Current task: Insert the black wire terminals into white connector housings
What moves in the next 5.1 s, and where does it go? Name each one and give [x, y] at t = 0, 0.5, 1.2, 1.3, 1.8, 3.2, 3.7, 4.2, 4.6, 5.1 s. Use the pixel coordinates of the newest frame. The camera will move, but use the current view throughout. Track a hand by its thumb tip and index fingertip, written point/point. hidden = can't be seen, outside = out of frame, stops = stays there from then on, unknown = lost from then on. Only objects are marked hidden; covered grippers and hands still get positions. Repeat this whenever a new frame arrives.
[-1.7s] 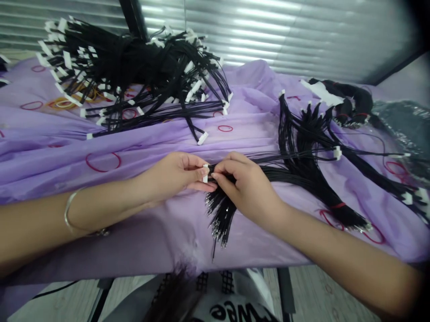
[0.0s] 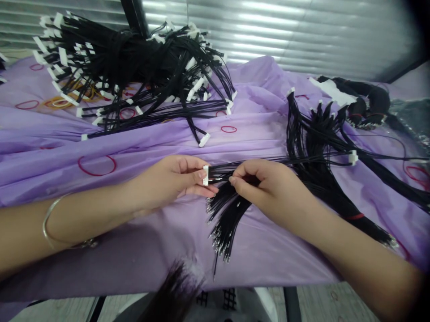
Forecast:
black wire harness with white connectors: [279, 161] [279, 159] [278, 162] [279, 162] [278, 162] [289, 161] [291, 158] [296, 163] [299, 166] [299, 154]
left hand: [214, 175]/[219, 180] [213, 174]/[219, 179] [213, 176]/[215, 184] [213, 177]/[215, 183] [214, 177]/[209, 185] [217, 176]/[219, 179] [214, 172]/[212, 170] [212, 161]/[211, 166] [219, 164]/[219, 145] [219, 145]/[225, 130]
right hand: [235, 182]/[236, 191] [235, 182]/[236, 190] [229, 185]/[230, 192] [228, 184]/[229, 192] [227, 184]/[226, 191] [224, 179]/[221, 184] [231, 180]/[227, 181] [229, 195]/[224, 192] [235, 176]/[228, 169] [236, 176]/[234, 179]

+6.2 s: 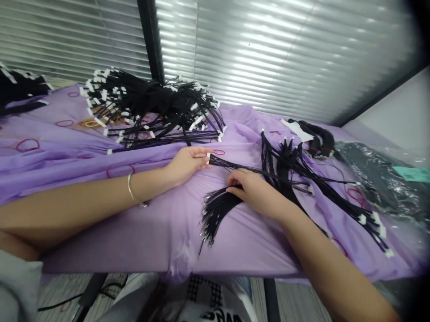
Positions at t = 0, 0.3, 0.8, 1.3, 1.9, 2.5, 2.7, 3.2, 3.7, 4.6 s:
black wire harness with white connectors: [258, 172] [257, 173] [257, 178] [252, 179] [245, 176] [229, 181] [227, 183] stops
red-banded bundle of black wires with metal terminals: [249, 190] [241, 194] [245, 197] [243, 202] [238, 197] [231, 199] [229, 201] stops
left hand: [213, 159]/[214, 153] [212, 159]/[214, 153] [208, 168]/[210, 161] [205, 174]/[209, 166] [202, 182]/[205, 176] [202, 185]/[205, 180] stops
right hand: [229, 188]/[228, 188] [226, 196]/[225, 201] [221, 197]/[218, 200] [223, 209]/[224, 211] [210, 196]/[210, 202] [214, 185]/[214, 190] [215, 186]/[215, 191] stops

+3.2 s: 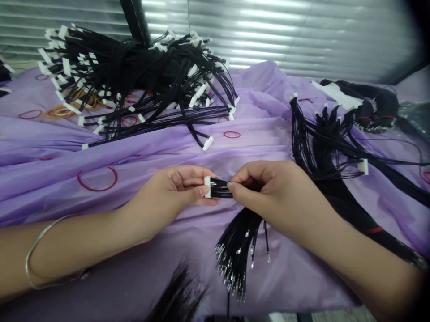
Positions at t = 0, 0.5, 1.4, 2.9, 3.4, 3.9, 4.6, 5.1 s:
black wire harness with white connectors: [254, 185] [253, 186] [252, 186] [251, 187] [257, 183] [239, 181] [255, 184] [253, 188]
red-banded bundle of black wires with metal terminals: [257, 213] [257, 214] [256, 215] [312, 195] [274, 207] [265, 207] [263, 213] [263, 215]
right hand: [232, 189]/[233, 198] [234, 189]/[231, 197] [234, 191]/[232, 199] [228, 188]/[225, 200] [242, 184]/[230, 186] [241, 200]/[235, 207] [243, 192]/[243, 202] [238, 191]/[234, 201]

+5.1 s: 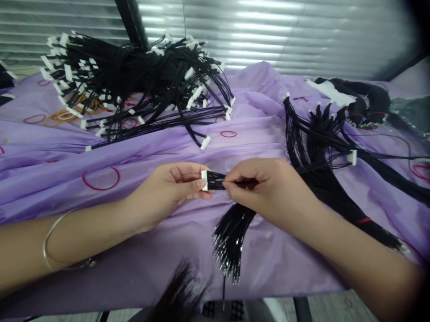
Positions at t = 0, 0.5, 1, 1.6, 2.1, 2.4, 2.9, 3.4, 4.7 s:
black wire harness with white connectors: [247, 182] [246, 180] [245, 182] [288, 173] [237, 179] [233, 179] [234, 179] [234, 179] [240, 184]
red-banded bundle of black wires with metal terminals: [257, 207] [297, 184] [295, 184] [305, 187] [267, 196] [263, 199] [261, 200] [262, 199] [297, 187]
right hand: [233, 186]/[230, 195] [228, 186]/[227, 197] [229, 187]/[226, 196] [229, 188]/[227, 197] [247, 185]/[245, 190] [246, 193]/[245, 199] [249, 192]/[246, 195] [248, 192]/[248, 197] [227, 185]/[222, 192]

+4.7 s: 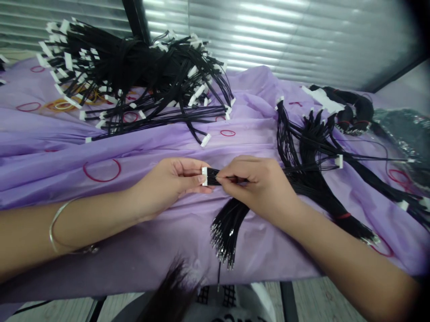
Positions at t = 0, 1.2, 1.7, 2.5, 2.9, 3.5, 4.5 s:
black wire harness with white connectors: [239, 179] [249, 176] [244, 176] [279, 168] [298, 168] [286, 159] [297, 170]
left hand: [214, 180]/[218, 174] [213, 177]/[216, 172] [213, 179]/[216, 174] [213, 181]/[218, 175] [214, 169]/[220, 151] [223, 273]/[247, 213] [221, 237]/[243, 189]
right hand: [226, 180]/[221, 186] [234, 184]/[231, 190] [229, 181]/[227, 188] [219, 183]/[217, 191] [284, 166]/[272, 151] [325, 139]/[314, 139] [321, 170]/[307, 166]

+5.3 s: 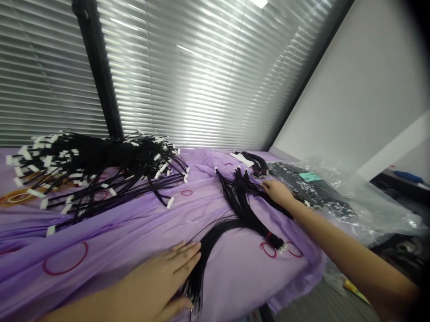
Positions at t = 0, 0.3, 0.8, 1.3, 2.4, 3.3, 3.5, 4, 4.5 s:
black wire harness with white connectors: [296, 197] [277, 206] stops
red-banded bundle of black wires with metal terminals: [228, 224] [228, 224] [228, 224] [228, 224] [228, 224] [216, 226] [217, 229] [221, 224] [219, 223]
thin black wire harness with white connectors: hidden hidden hidden [148, 159] [195, 195] [197, 194] [201, 194] [204, 197] [202, 198]
left hand: [189, 307]/[204, 259] [190, 307]/[203, 259] [191, 308]/[200, 259] [188, 301]/[200, 268] [163, 217]/[164, 221] [166, 217]/[170, 211] [164, 217]/[164, 206] [166, 216]/[167, 214] [167, 217]/[167, 215]
right hand: [260, 187]/[260, 183] [239, 183]/[235, 178] [219, 186]/[217, 181] [149, 162]/[145, 154] [232, 186]/[235, 193] [204, 219]/[204, 222] [207, 222]/[207, 222] [213, 223]/[213, 225] [211, 221]/[210, 226]

